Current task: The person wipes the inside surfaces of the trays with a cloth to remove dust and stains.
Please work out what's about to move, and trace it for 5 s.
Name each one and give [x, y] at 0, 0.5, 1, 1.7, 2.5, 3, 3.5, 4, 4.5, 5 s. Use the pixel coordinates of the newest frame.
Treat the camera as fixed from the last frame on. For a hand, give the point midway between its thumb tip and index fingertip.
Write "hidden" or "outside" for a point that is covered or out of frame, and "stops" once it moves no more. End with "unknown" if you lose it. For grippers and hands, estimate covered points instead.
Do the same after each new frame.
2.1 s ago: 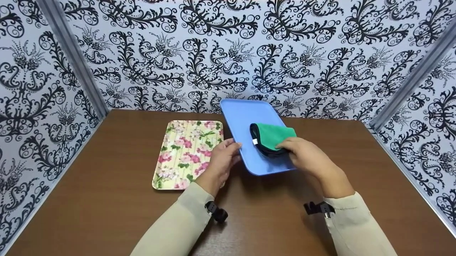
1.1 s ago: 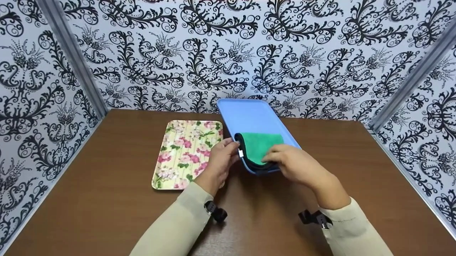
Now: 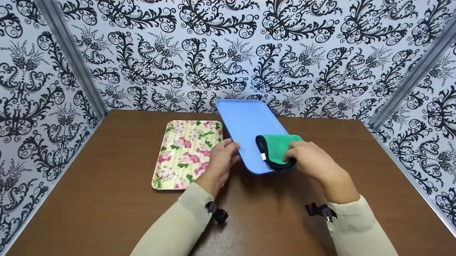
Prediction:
blue plastic tray: [256, 134] [259, 133] [264, 135] [271, 137] [268, 138] stops
green cloth with black trim: [277, 149] [278, 141] [276, 133] [271, 117] [262, 113] [250, 114] [252, 119] [256, 130] [261, 140] [267, 149]
left hand: [240, 143] [242, 143] [245, 144] [251, 147] stops
right hand: [291, 161] [294, 149] [291, 141] [285, 124] [270, 124] [261, 125] [263, 130] [268, 142] [272, 152] [281, 161]

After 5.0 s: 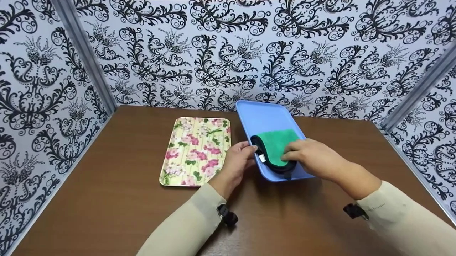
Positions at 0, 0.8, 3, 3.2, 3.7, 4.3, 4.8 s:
blue plastic tray: [276, 138] [275, 137] [302, 137] [305, 139] [306, 140] [304, 142] [302, 144]
green cloth with black trim: [276, 149] [298, 146] hidden [358, 133] [356, 134] [351, 135] [349, 135]
left hand: [258, 147] [255, 147] [285, 142] [287, 144] [288, 144] [281, 149] [274, 155]
right hand: [289, 161] [317, 151] unknown

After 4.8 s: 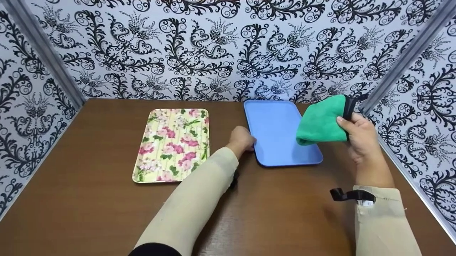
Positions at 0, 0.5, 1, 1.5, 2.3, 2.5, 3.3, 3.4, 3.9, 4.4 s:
green cloth with black trim: [326, 121] [324, 122] [320, 123] [319, 123] [316, 124] stops
left hand: [254, 145] [252, 145] [240, 129] [195, 116] [143, 127] [140, 131] [148, 144] stops
right hand: [336, 115] [335, 116] [330, 118] [328, 119] stops

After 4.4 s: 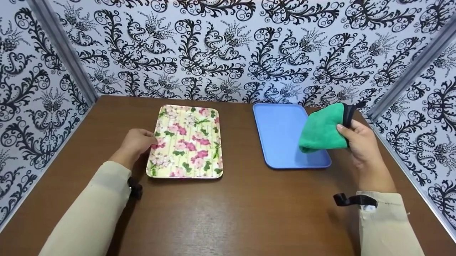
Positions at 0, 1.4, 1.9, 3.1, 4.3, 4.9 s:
floral patterned tray: [187, 141] [226, 130] [238, 133] [236, 132] [237, 131] [240, 132]
green cloth with black trim: [326, 129] [323, 129] [314, 129] [268, 136] [255, 149] [246, 153]
left hand: [159, 143] [199, 133] [211, 137] [211, 136] [215, 137] [218, 139]
right hand: [336, 125] [333, 125] [324, 125] [277, 152] [263, 166] [251, 171]

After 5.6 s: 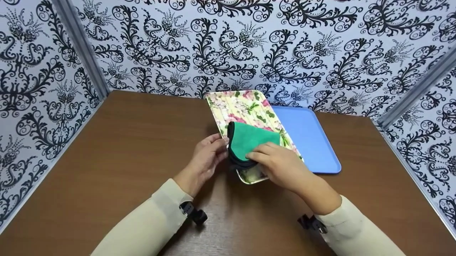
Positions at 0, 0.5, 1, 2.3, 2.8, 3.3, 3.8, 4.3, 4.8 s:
green cloth with black trim: [251, 142] [251, 136] [258, 130] [247, 107] [234, 105] [235, 106] [242, 107] [256, 107] [269, 106]
right hand: [254, 162] [259, 153] [265, 147] [249, 120] [236, 118] [236, 122] [249, 120] [261, 119] [275, 118]

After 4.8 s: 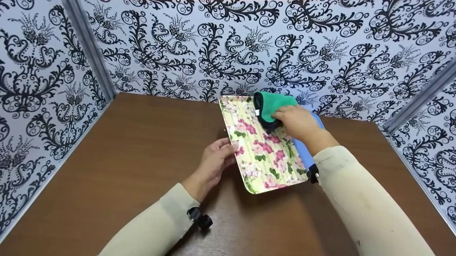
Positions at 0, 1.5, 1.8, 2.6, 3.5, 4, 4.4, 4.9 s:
floral patterned tray: [261, 142] [256, 140] [256, 140] [255, 139] [256, 139] [256, 139] [255, 138] [252, 138]
green cloth with black trim: [274, 110] [244, 110] [238, 113] [235, 120] [255, 117] [258, 116] [250, 117] [239, 122]
right hand: [279, 122] [249, 125] [243, 127] [243, 137] [265, 129] [269, 129] [259, 131] [248, 136]

